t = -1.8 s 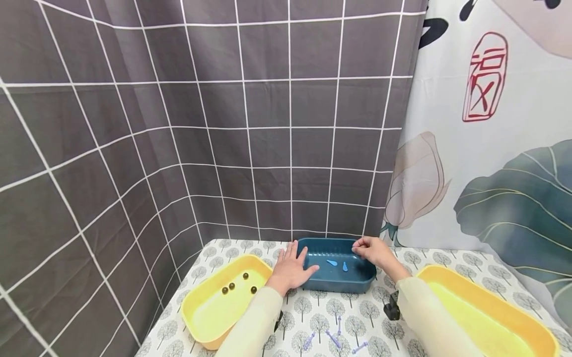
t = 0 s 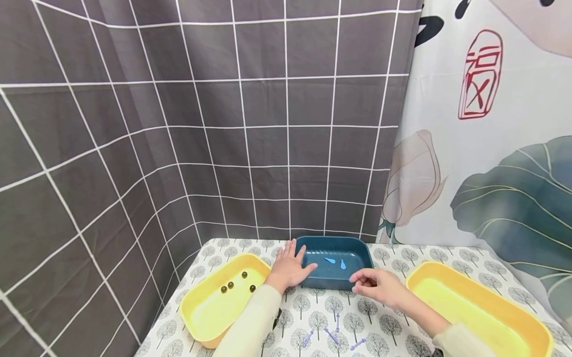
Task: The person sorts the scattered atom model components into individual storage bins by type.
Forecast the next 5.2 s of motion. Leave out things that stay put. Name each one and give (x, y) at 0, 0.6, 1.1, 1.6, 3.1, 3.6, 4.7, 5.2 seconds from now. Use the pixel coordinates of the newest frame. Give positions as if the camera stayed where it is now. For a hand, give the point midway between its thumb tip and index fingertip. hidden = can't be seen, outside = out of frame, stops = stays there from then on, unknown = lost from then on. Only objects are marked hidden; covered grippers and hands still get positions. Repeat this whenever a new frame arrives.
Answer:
light blue teardrop model piece: hidden hidden hidden hidden hidden hidden (350, 318) (348, 298)
right hand: (356, 288) (357, 308) (358, 325) (360, 344) outside outside (362, 319) (358, 300)

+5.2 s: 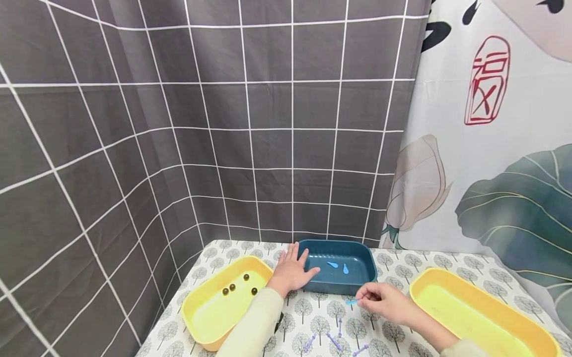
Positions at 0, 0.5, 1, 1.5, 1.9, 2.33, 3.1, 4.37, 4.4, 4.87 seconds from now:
light blue teardrop model piece: (351, 302) (350, 287) (350, 271) (352, 259) (353, 254) (354, 252) (358, 270) stops
right hand: (361, 305) (360, 290) (361, 275) (362, 263) (364, 258) (365, 256) (367, 254) (369, 285) (369, 286) (374, 302)

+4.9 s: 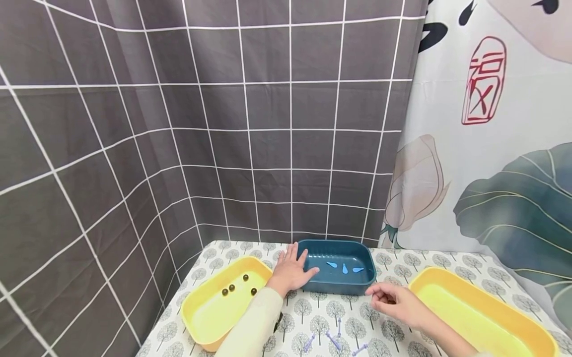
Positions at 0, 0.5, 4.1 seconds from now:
right hand: (373, 302) (375, 321) outside

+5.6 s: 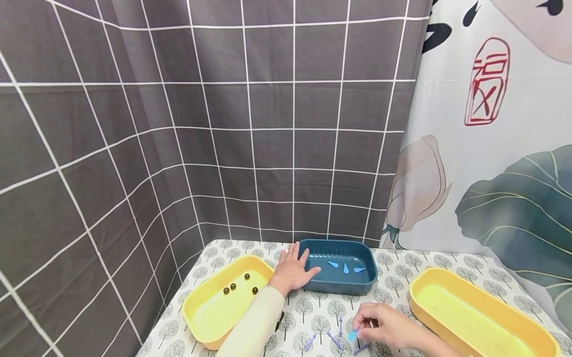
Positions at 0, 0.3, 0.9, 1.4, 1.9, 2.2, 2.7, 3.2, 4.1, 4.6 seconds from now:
light blue teardrop model piece: (352, 336) (350, 327) (345, 308) (343, 296) (339, 283) (338, 274) (335, 261) (331, 253) (316, 264) (316, 264)
right hand: (362, 337) (359, 330) (353, 309) (351, 297) (347, 285) (346, 276) (344, 264) (339, 255) (328, 247) (336, 249)

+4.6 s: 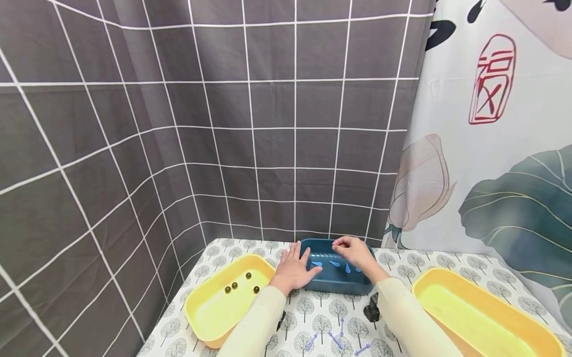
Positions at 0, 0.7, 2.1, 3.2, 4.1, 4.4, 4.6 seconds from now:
right hand: (338, 249) (349, 263) (400, 298) (478, 301) (511, 308) (498, 325) (500, 343)

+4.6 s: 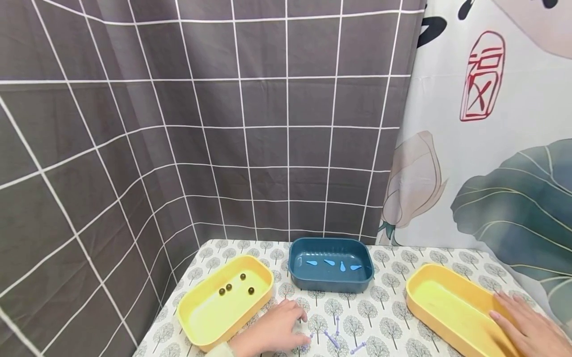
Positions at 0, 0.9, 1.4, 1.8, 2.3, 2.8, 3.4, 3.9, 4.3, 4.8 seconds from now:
purple model connector rod: (311, 337) (311, 337) (308, 340) (309, 338) (318, 329) (330, 322) (350, 313) (361, 307) (369, 304) (381, 299)
left hand: (312, 337) (306, 355) (306, 353) (305, 348) (312, 335) (326, 325) (348, 316) (360, 309) (368, 306) (379, 301)

